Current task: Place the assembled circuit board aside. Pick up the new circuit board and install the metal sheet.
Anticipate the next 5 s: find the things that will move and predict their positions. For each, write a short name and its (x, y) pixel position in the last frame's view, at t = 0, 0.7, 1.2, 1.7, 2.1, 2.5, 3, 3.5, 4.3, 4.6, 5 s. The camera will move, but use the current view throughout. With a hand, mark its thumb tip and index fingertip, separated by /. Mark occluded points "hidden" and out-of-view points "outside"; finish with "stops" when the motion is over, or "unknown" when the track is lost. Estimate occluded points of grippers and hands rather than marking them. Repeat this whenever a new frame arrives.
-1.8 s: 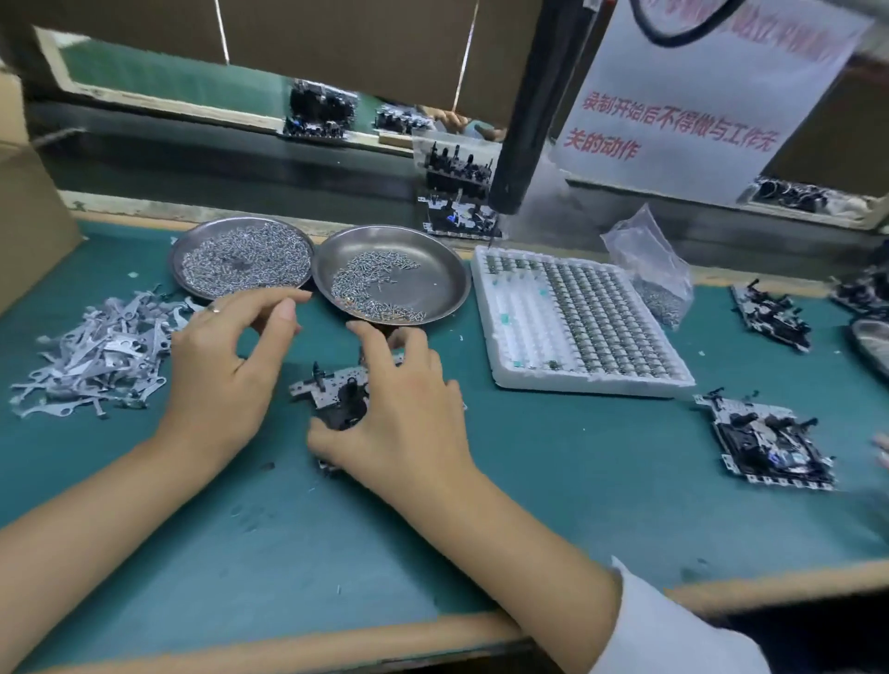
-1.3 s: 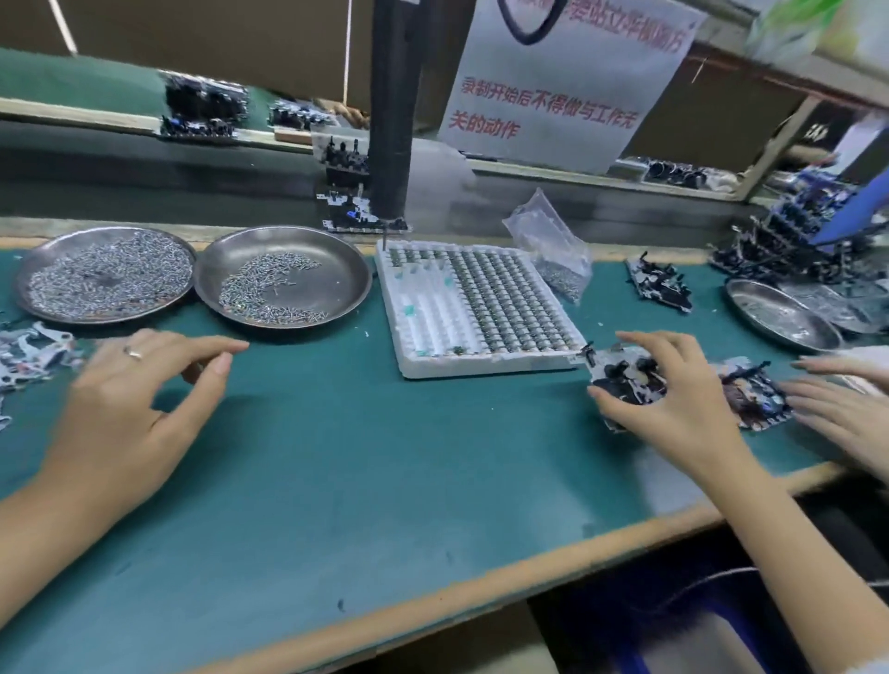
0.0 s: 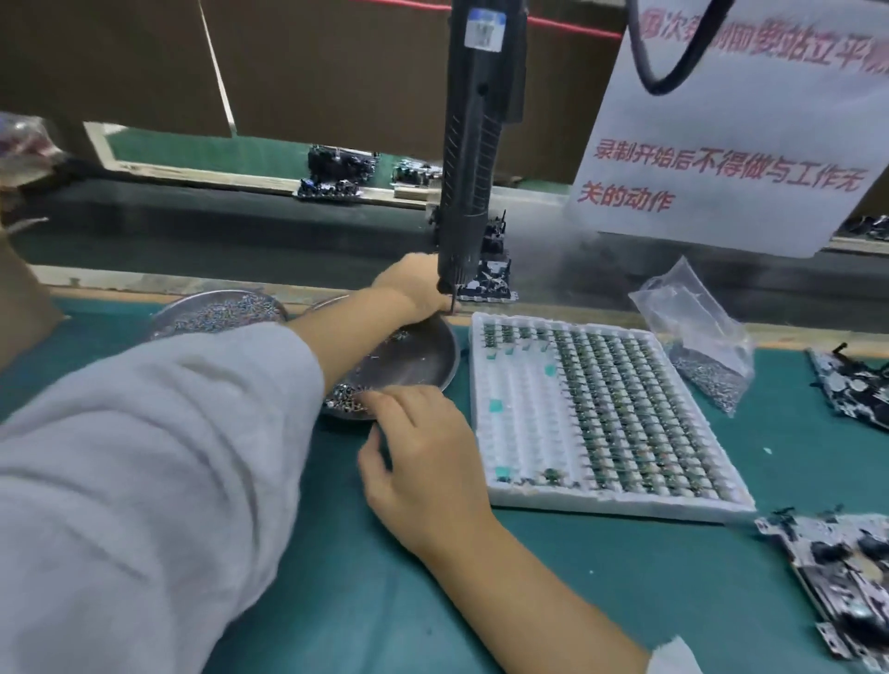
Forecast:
black and silver cassette mechanism board: (479, 281) (327, 293) (268, 537) (287, 507) (285, 520) stops
small flat metal lever: hidden hidden hidden hidden (325, 481) (327, 477) (325, 485) (315, 505) (346, 492) stops
left hand: (454, 299)/(443, 288) (288, 307)/(281, 279) (252, 612)/(256, 526) (110, 419)/(155, 427) (289, 445)/(308, 429) (311, 468)/(310, 429) (316, 491)/(312, 473) (302, 511)/(305, 496) (299, 498)/(312, 448) (221, 354)/(229, 325) (231, 340)/(230, 342)
right hand: (378, 428)/(365, 389) (393, 393)/(413, 328) (273, 590)/(275, 482) (301, 519)/(308, 466) (332, 468)/(305, 464) (343, 466)/(328, 448) (350, 478)/(335, 462) (343, 506)/(320, 498) (354, 462)/(350, 474) (358, 454)/(353, 461) (355, 459)/(348, 464)

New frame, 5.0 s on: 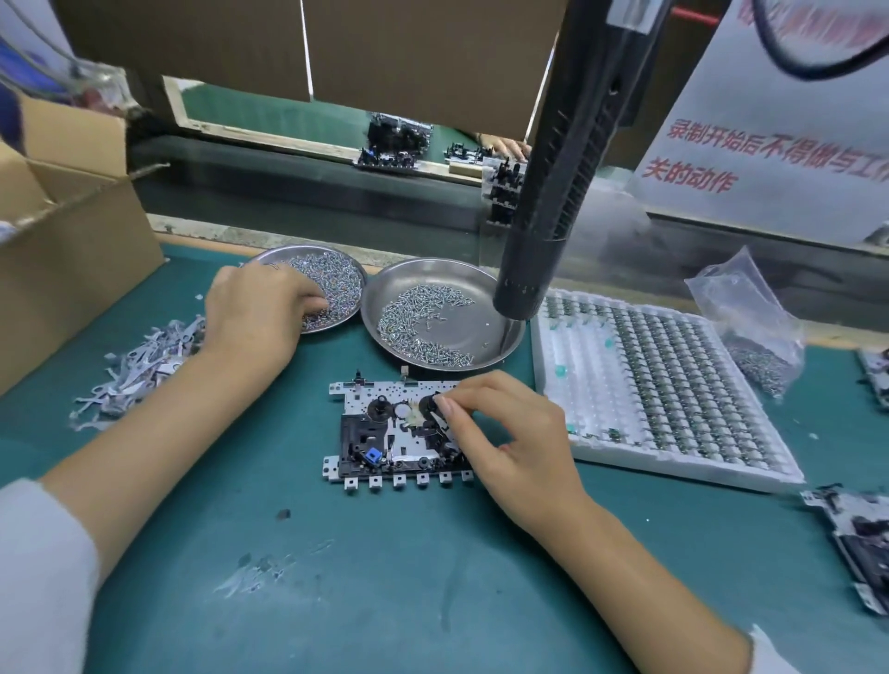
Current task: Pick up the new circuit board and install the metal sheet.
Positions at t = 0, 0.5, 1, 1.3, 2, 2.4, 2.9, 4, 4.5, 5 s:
small green and silver tape head: hidden hidden hidden hidden hidden hidden hidden hidden (573, 302) (516, 328)
left hand: (320, 291)/(317, 293) (325, 287)/(324, 285) (399, 364)/(406, 353) (395, 361)/(395, 349) (412, 378)/(409, 364) (415, 384)/(415, 365) (416, 386)/(419, 368) (398, 359)/(408, 337) (404, 365)/(408, 348) (409, 370)/(413, 350)
right hand: (447, 400)/(438, 404) (447, 400)/(440, 406) (439, 349)/(439, 331) (438, 351)/(436, 348) (424, 390)/(411, 384) (424, 391)/(411, 384) (421, 392)/(406, 381) (605, 315)/(589, 301) (602, 301)/(568, 296) (525, 423)/(516, 415)

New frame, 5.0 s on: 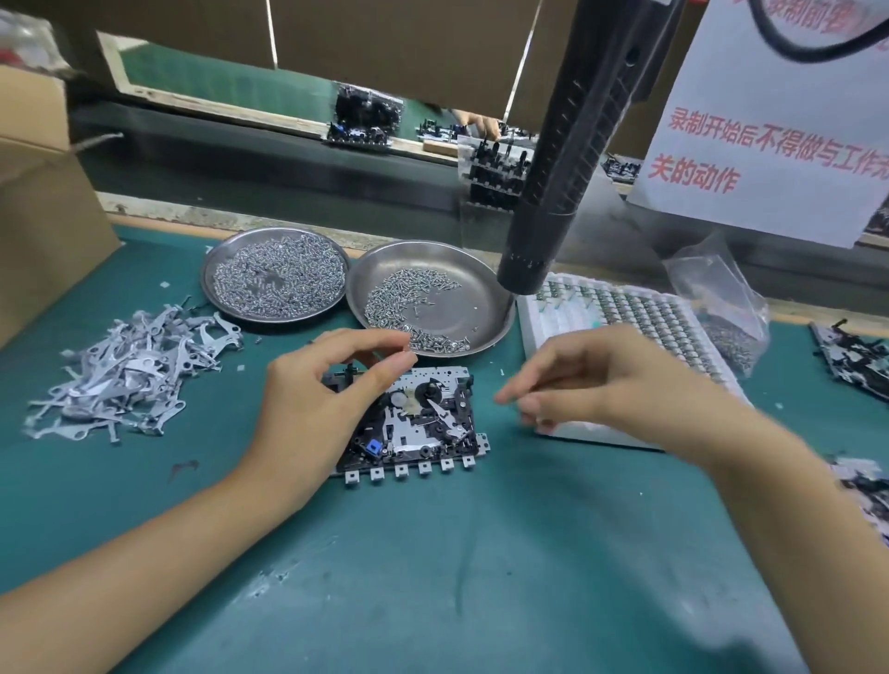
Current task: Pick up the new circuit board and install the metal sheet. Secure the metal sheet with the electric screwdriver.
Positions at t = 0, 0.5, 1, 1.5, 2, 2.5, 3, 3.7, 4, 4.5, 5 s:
black electric screwdriver: (583, 139) (583, 139) (583, 139) (583, 139) (583, 139) (583, 139) (583, 139) (583, 139) (638, 100) (542, 207) (525, 235)
small green and silver tape head: (509, 312) (425, 358) (430, 365) (423, 384) (409, 426) (405, 440) (408, 440) (414, 441) (414, 439) hidden hidden
left hand: (411, 358)/(415, 337) (421, 369)/(426, 340) (425, 373)/(432, 351) (433, 388)/(427, 342) (391, 362)/(413, 359) (397, 390)/(412, 388) (410, 459)/(417, 415) (418, 457)/(422, 429) (415, 455)/(424, 431) (412, 455)/(417, 433) (415, 456)/(410, 432)
right hand: (528, 407)/(520, 400) (431, 375)/(430, 348) (433, 372)/(429, 348) (426, 389)/(420, 374) (414, 446)/(408, 432) (410, 454)/(398, 445) (418, 456)/(398, 439) (507, 341)/(508, 307) (549, 134)/(653, 83) (469, 235)/(489, 235) (451, 250)/(472, 246)

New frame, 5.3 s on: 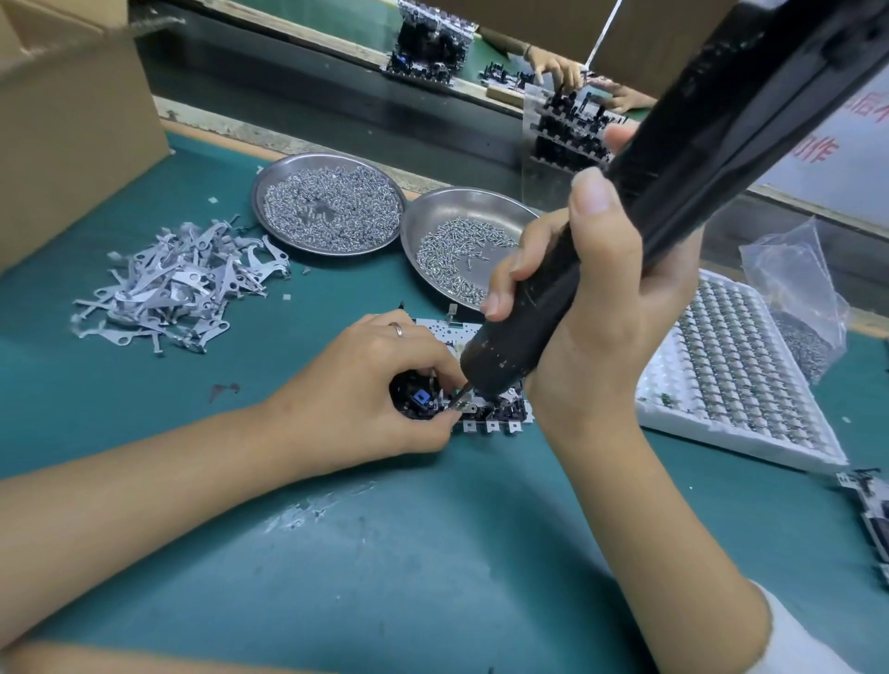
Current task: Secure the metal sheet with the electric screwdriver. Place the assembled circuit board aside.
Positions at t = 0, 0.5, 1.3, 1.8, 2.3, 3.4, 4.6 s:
black and silver cassette mechanism board: (456, 381) (456, 381) (456, 381) (541, 502) (639, 557) outside hidden
black electric screwdriver: (667, 174) (704, 193) (777, 24) stops
left hand: (463, 415)/(468, 389) (458, 413)/(467, 388) (413, 272)/(431, 269) (394, 262)/(421, 257) (401, 274)/(430, 279) (411, 282)/(432, 277) unknown
right hand: (572, 179)/(593, 178) (627, 173)/(644, 168) (472, 345)/(479, 293) (465, 553)/(475, 490) (565, 578)/(621, 426) (867, 493)/(849, 473) (587, 298)/(607, 263)

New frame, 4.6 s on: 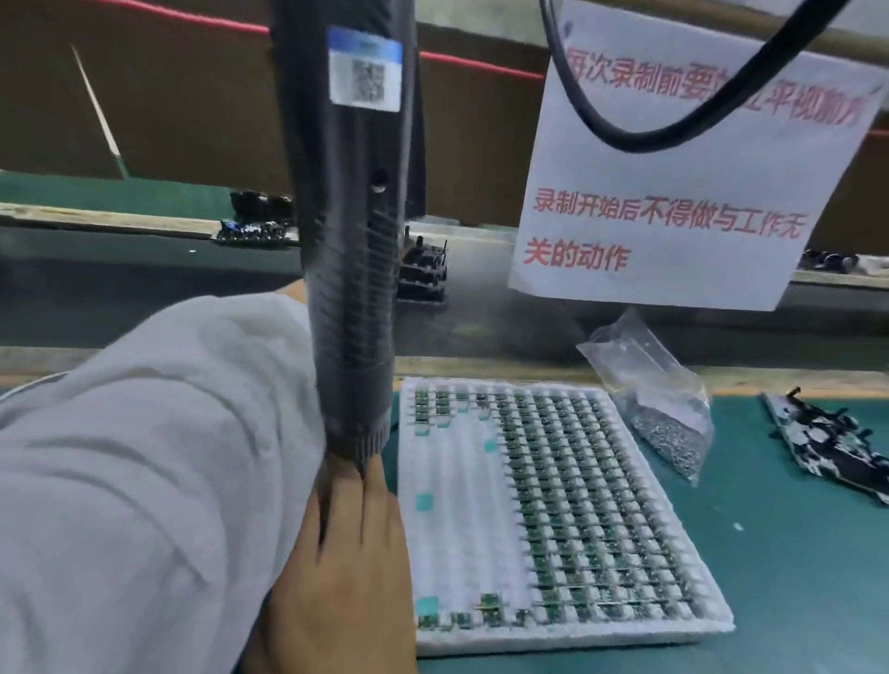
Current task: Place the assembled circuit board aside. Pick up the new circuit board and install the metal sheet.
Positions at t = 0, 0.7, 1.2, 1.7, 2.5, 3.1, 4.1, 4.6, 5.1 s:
black and silver cassette mechanism board: hidden hidden (210, 301) outside outside outside stops
small flat metal lever: hidden hidden hidden hidden hidden outside outside outside (212, 652)
right hand: (386, 474)/(397, 427) (273, 570)/(289, 464) (299, 542)/(326, 451) outside outside/(149, 650) outside/(97, 664) outside/(156, 662) outside/(148, 668) (228, 632)/(192, 611)

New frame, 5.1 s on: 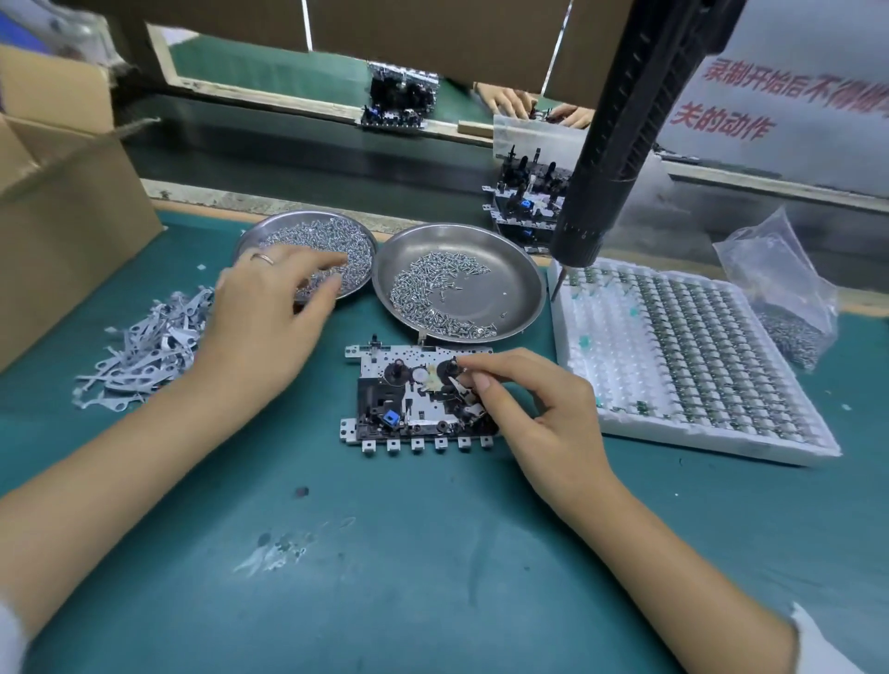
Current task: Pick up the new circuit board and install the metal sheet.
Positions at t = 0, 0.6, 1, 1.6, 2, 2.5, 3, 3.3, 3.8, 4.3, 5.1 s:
small green and silver tape head: hidden hidden hidden hidden hidden hidden hidden hidden hidden (581, 274) (469, 333)
left hand: (341, 281)/(348, 263) (320, 260)/(320, 260) (323, 269)/(321, 269) (410, 284)/(411, 285) (453, 323)/(437, 292) (459, 338)/(451, 300) (489, 361)/(481, 319) (451, 328)/(462, 291) (421, 304)/(431, 294) (434, 318)/(435, 299) (468, 341)/(468, 312)
right hand: (476, 378)/(454, 361) (481, 373)/(460, 355) (487, 337)/(465, 313) (466, 305)/(459, 298) (455, 315)/(445, 304) (465, 343)/(453, 336) (474, 367)/(481, 364) (514, 337)/(522, 330) (598, 275)/(592, 275) (605, 273)/(583, 270) (476, 351)/(475, 319)

